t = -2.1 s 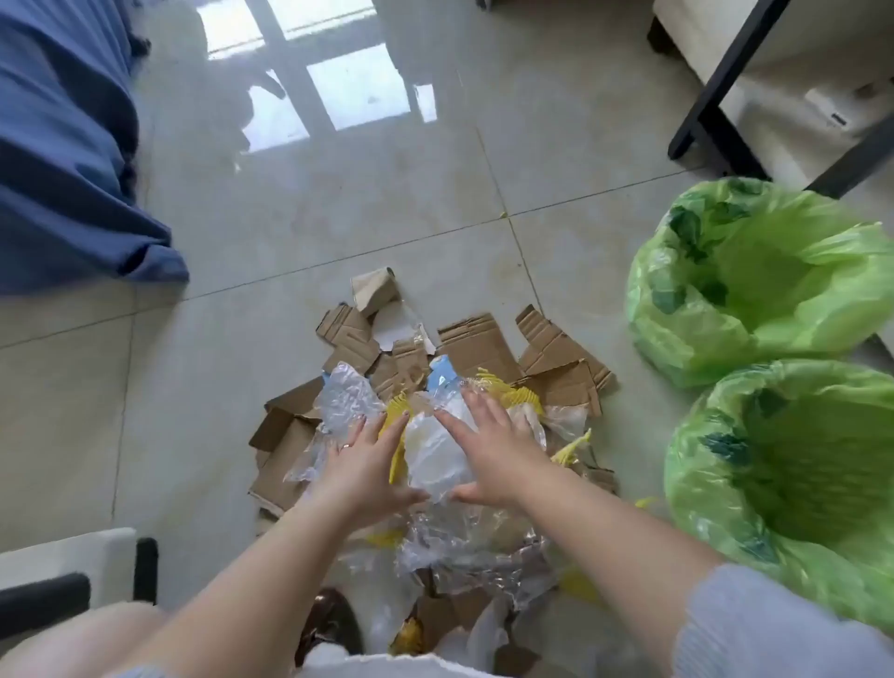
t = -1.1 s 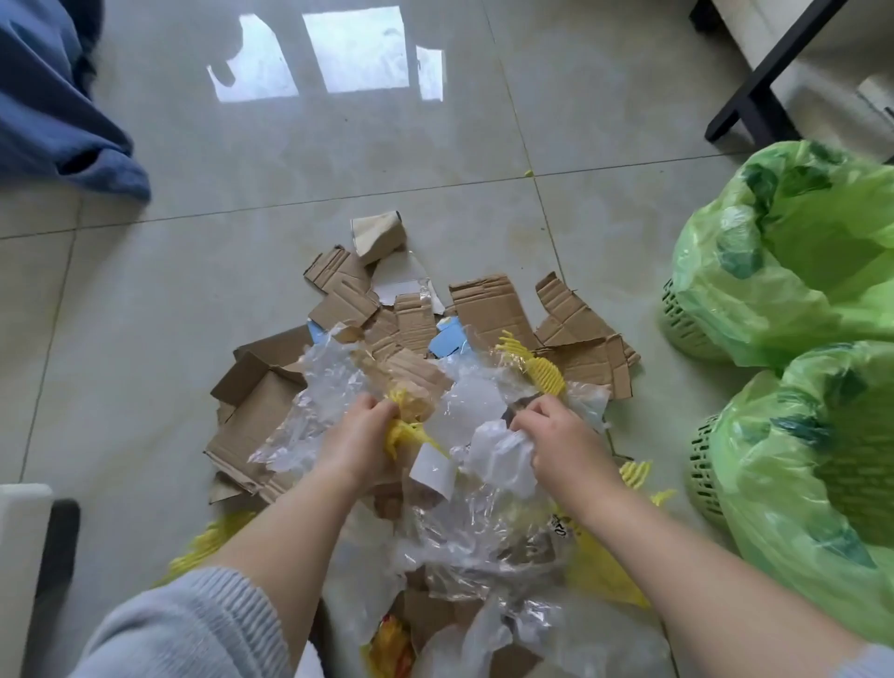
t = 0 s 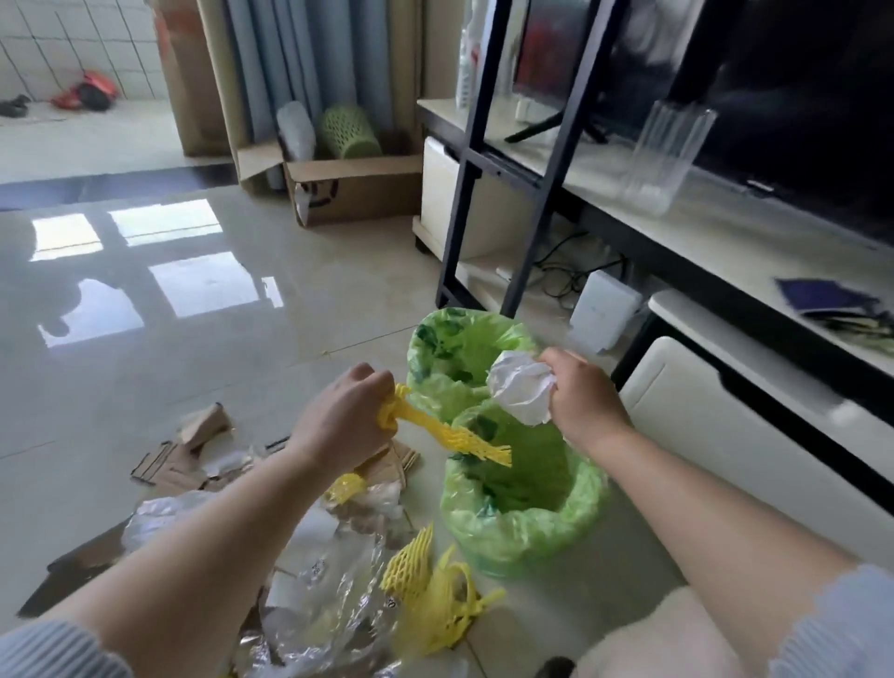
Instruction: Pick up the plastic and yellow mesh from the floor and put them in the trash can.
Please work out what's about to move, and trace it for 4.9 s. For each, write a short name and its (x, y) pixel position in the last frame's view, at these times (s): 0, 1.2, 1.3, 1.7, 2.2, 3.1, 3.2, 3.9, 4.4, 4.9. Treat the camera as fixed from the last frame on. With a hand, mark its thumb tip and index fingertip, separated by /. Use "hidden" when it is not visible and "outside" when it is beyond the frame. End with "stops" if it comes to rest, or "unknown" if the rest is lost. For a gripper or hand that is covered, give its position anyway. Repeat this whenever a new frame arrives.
long yellow foam mesh strip: (444, 431) (540, 522) (544, 523) (549, 519) (536, 508) stops
crumpled white plastic wad: (521, 384) (529, 454) (531, 443) hidden hidden hidden hidden hidden hidden hidden
crumpled translucent plastic bag: (165, 517) (165, 517) (165, 517) (165, 517) (165, 517) (165, 517) (165, 517) (193, 545) stops
clear plastic bag with printed label: (335, 587) (335, 587) (335, 587) (335, 587) (335, 587) (335, 587) (335, 587) (325, 624) (311, 607) (315, 601)
left hand: (388, 415)/(389, 397) (506, 503)/(515, 441) (511, 505)/(522, 437) (537, 506)/(528, 462) (528, 475)/(524, 432) (204, 588)/(198, 548) (204, 605)/(193, 534) (211, 614)/(207, 569) (213, 595)/(204, 570) (200, 560)/(205, 554)
right hand: (559, 375)/(538, 367) (541, 470)/(533, 433) (543, 466)/(538, 424) (545, 479)/(527, 434) (539, 461)/(521, 428) (326, 561)/(305, 495) (324, 596)/(292, 513) (356, 583)/(338, 565) (326, 587)/(328, 570) (328, 562)/(328, 549)

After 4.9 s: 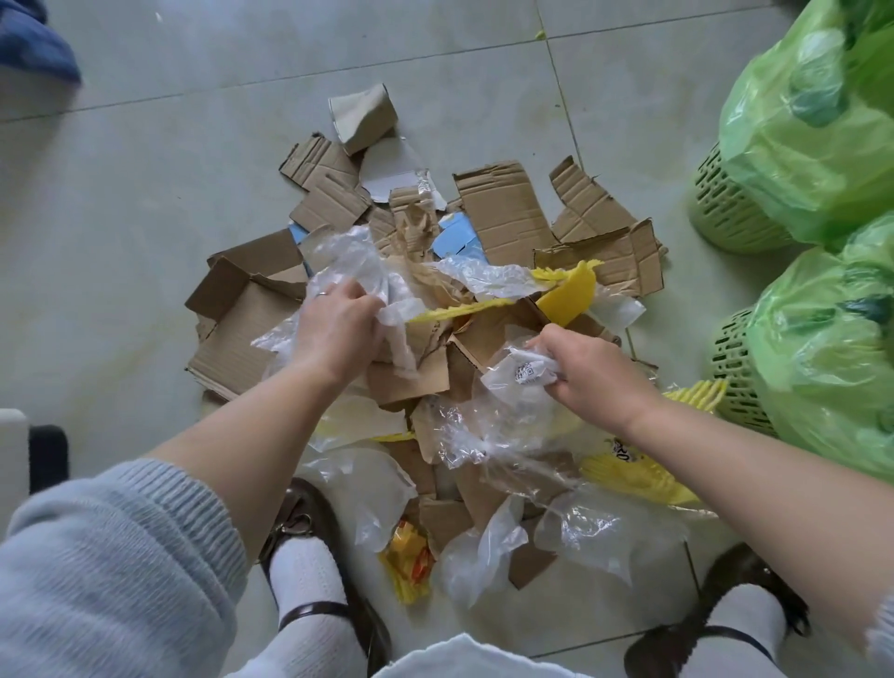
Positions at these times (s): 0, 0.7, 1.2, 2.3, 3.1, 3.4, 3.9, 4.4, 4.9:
crumpled translucent plastic bag: (360, 280) (441, 293) outside hidden hidden hidden hidden hidden hidden
clear plastic bag with printed label: (514, 408) (706, 455) outside outside outside stops
frayed yellow mesh with plastic: (650, 461) (650, 461) (650, 461) (650, 461) (650, 461) (650, 461) (650, 461) (684, 466) (682, 452)
left hand: (374, 312)/(376, 303) (410, 274)/(394, 288) unknown
right hand: (540, 371)/(540, 353) (674, 375)/(737, 314) unknown

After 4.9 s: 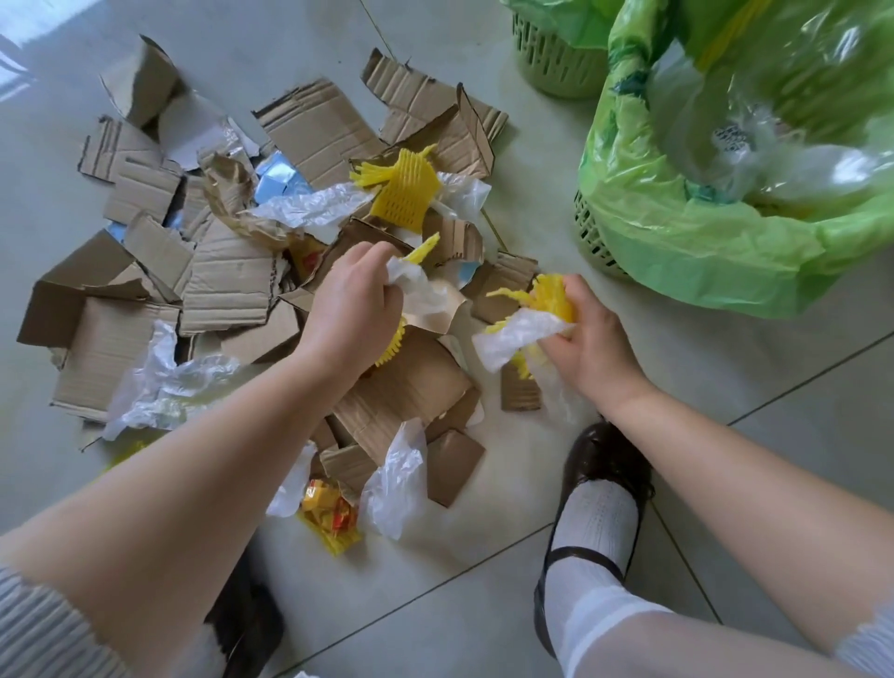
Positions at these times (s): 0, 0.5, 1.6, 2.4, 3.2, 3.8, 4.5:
small yellow mesh with white plastic: (412, 284) (400, 178) (400, 183) outside (749, 89) (790, 49) hidden
frayed yellow mesh with plastic: (531, 322) (509, 205) (439, 198) outside (868, 86) (837, 67) hidden
left hand: (381, 279)/(392, 268) (410, 175)/(378, 173) (394, 209)/(390, 173) outside (708, 160)/(729, 35) (762, 122)/outside outside
right hand: (536, 330)/(537, 299) (491, 171)/(509, 158) (459, 226)/(435, 187) outside (745, 175)/(791, 35) (783, 136)/(809, 16) (194, 91)/(151, 15)

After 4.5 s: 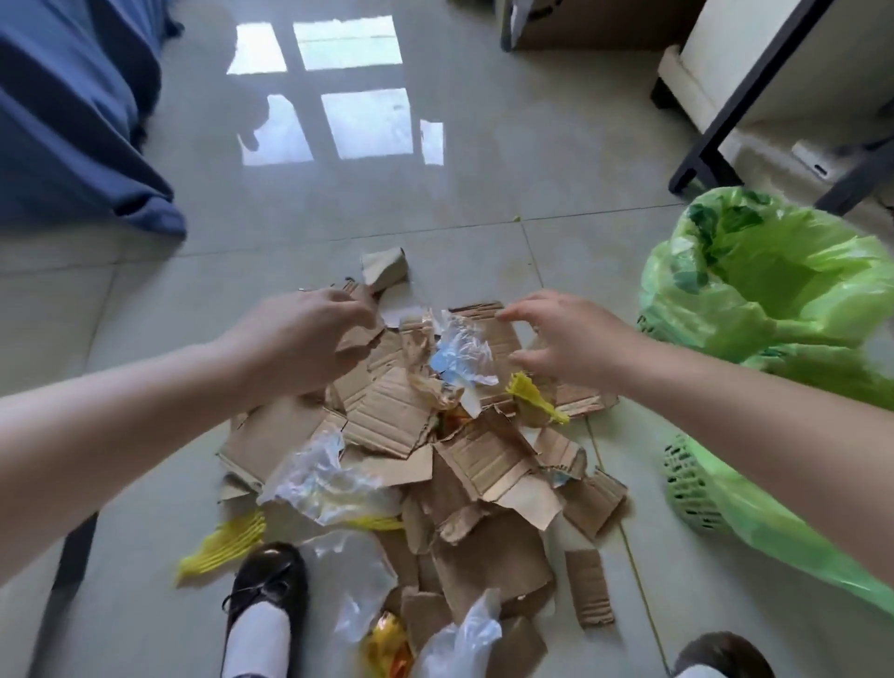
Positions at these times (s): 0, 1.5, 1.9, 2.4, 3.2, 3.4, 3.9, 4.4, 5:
crinkled plastic wrap with yellow mesh: (324, 482) (274, 484) (276, 532) (266, 514) (347, 512) (358, 519) (336, 496) (311, 508) (353, 591)
bunch of clear plastic and yellow mesh scraps: (482, 361) (514, 389) (508, 396) (508, 393) (360, 637) (363, 645) (371, 624) (388, 531) outside
left hand: (375, 349)/(384, 325) (227, 516)/(243, 482) (218, 573)/(249, 510) (234, 542)/(240, 493) (329, 522)/(349, 512) (329, 520)/(350, 512) (310, 511)/(341, 489) (293, 525)/(302, 498) (325, 558)/(348, 547)
right hand: (505, 350)/(491, 305) (510, 407)/(523, 397) (512, 418)/(513, 413) (513, 409)/(520, 381) (373, 633)/(372, 624) (385, 640)/(383, 635) (387, 595)/(365, 563) (383, 532)/(382, 519) outside

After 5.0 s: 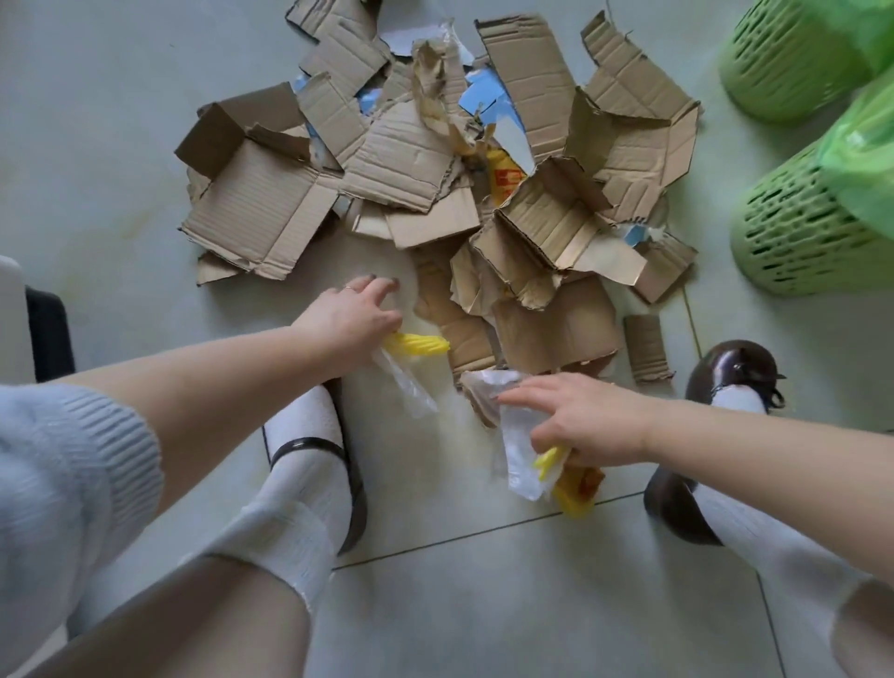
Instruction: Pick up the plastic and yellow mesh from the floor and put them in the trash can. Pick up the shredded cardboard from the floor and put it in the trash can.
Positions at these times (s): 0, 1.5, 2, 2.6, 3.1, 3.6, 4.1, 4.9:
crinkled plastic wrap with yellow mesh: (405, 356) outside outside outside outside stops
bunch of clear plastic and yellow mesh scraps: (538, 450) outside outside outside outside stops
flat creased cardboard pieces: (400, 157) (400, 157) (400, 157) (400, 157) (400, 157) (400, 157) (419, 148) (361, 114)
folded cardboard box pieces: (631, 147) (631, 147) (631, 147) (631, 147) (631, 147) (631, 147) (596, 154) (585, 77)
left hand: (362, 333)/(385, 323) outside outside outside outside (432, 90)/(412, 3) (443, 176)/(386, 105) (351, 87)/(341, 96)
right hand: (556, 457)/(542, 453) outside outside outside outside (648, 77)/(646, 12) (603, 161)/(601, 104) (576, 73)/(583, 91)

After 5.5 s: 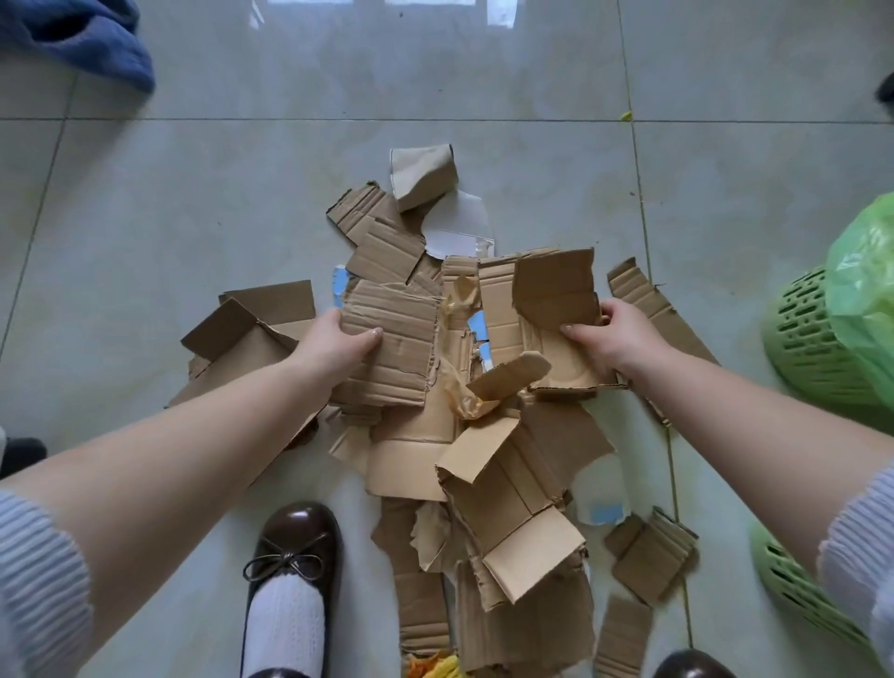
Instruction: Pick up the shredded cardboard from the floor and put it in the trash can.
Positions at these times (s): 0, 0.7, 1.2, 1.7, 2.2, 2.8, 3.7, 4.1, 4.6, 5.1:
flat creased cardboard pieces: (387, 345) (422, 389) (351, 313) (406, 245) (727, 35) hidden outside outside outside outside
folded cardboard box pieces: (559, 319) (587, 329) (687, 305) (638, 359) outside outside outside outside outside outside
left hand: (384, 325)/(370, 321) (421, 364)/(413, 349) (337, 289)/(330, 275) (394, 212)/(387, 194) outside outside outside outside outside (513, 484)/(499, 405)
right hand: (560, 321)/(572, 306) (588, 335)/(594, 324) (686, 300)/(688, 301) (642, 352)/(672, 334) outside outside outside outside outside (603, 467)/(604, 437)

